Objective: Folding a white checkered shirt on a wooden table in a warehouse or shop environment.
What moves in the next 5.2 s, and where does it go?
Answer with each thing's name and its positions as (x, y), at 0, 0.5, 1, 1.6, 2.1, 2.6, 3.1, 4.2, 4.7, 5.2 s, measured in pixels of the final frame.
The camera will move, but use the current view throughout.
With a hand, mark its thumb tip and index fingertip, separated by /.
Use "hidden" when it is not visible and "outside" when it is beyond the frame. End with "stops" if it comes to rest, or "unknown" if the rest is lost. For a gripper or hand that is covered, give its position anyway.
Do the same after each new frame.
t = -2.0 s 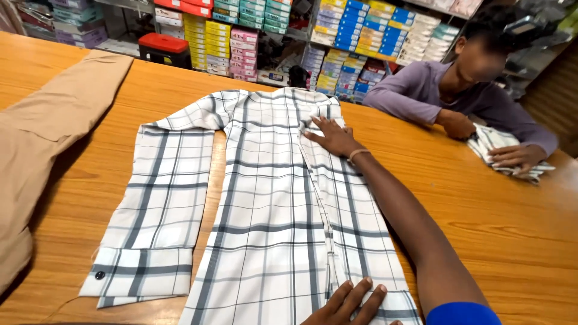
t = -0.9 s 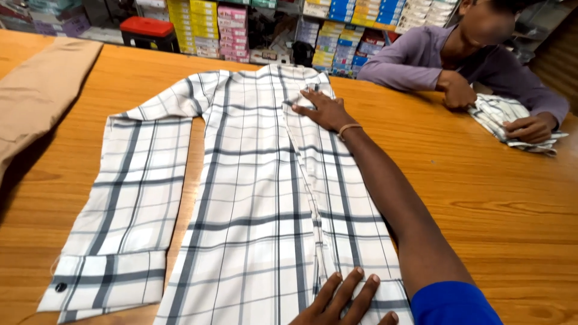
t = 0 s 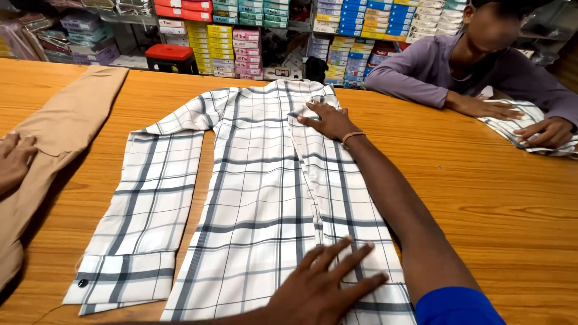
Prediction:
left hand: (371, 317)/(385, 283) outside/(380, 282) outside/(384, 291) (372, 324)/(382, 296) outside/(381, 298) (363, 319)/(371, 306) outside/(389, 312) outside/(395, 312) outside/(391, 302) outside/(394, 313)
right hand: (299, 121)/(307, 104) (299, 121)/(307, 104) (299, 121)/(307, 105) (299, 121)/(307, 104) (298, 122)/(307, 105) (298, 121)/(306, 104) (298, 120)/(308, 102) (302, 142)/(310, 119) (296, 126)/(305, 103) (297, 132)/(301, 104)

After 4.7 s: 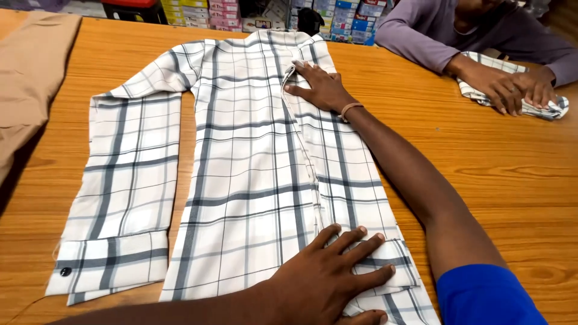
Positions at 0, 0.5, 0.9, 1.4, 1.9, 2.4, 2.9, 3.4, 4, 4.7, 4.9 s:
left hand: (381, 319)/(390, 272) outside/(392, 282) (379, 324)/(391, 279) (373, 304)/(397, 276) (373, 286)/(398, 261) (373, 287)/(398, 265) (373, 286)/(398, 264) (374, 281)/(397, 261) (376, 283)/(393, 260) (375, 285)/(399, 261) (371, 278)/(397, 260)
right hand: (286, 90)/(295, 63) (287, 97)/(291, 65) (286, 99)/(288, 71) (278, 70)/(288, 56) (279, 64)/(292, 47) (280, 71)/(293, 50) stops

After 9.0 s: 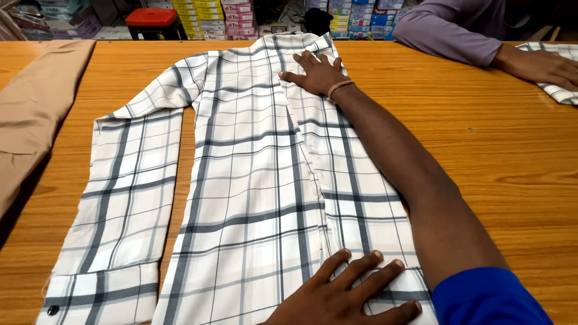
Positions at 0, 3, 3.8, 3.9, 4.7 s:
left hand: outside/(416, 302) outside outside outside outside/(431, 319)

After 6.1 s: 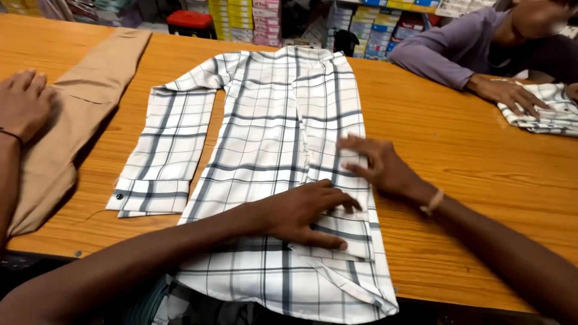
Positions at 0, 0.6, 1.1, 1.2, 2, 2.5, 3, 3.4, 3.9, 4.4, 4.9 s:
white checkered long-sleeve shirt: (287, 158) (297, 152) (296, 155) (294, 160) (285, 161) (287, 163) (274, 167) (285, 173) (284, 161) (297, 164) (290, 168)
left hand: (343, 244)/(357, 206) (358, 130)/(356, 112) (343, 102)/(338, 76) (305, 118)/(288, 101) (153, 180)/(99, 172) (189, 110)/(205, 86) (350, 184)/(365, 166) (192, 257)/(144, 243) (230, 256)/(185, 226) (366, 251)/(346, 212) (377, 264)/(350, 223)
right hand: (343, 167)/(339, 146) (355, 204)/(351, 192) (350, 220)/(348, 208) (349, 217)/(347, 207) (348, 186)/(349, 180) (354, 184)/(353, 176) (358, 176)/(345, 151) (362, 147)/(358, 147) (372, 143)/(388, 158) (403, 105)/(391, 117) (370, 52)/(372, 46)

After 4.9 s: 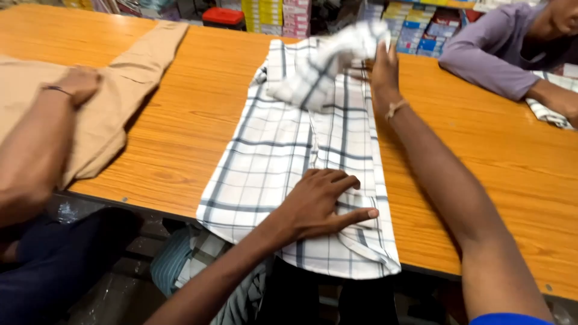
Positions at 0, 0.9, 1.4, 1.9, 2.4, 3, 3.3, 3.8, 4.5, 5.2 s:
white checkered long-sleeve shirt: (303, 144) (305, 141) (325, 144) (333, 142) (344, 140) (328, 150) (330, 146) (328, 127) (326, 128) (330, 136)
left hand: (373, 218)/(354, 190) (230, 214)/(211, 218) (315, 218)/(319, 202) (323, 231)/(328, 215) (305, 233)/(310, 197) (303, 239)/(320, 219) (323, 189)/(312, 167) (324, 195)/(337, 155) (308, 190)/(330, 158) (332, 209)/(347, 168)
right hand: (383, 41)/(386, 37) (377, 79)/(414, 70) (450, 62)/(487, 62) (546, 48)/(539, 47) (515, 57)/outside (295, 103)/(302, 90) (295, 90)/(303, 79) (287, 57)/(296, 57) (287, 55)/(294, 45) (302, 118)/(295, 104)

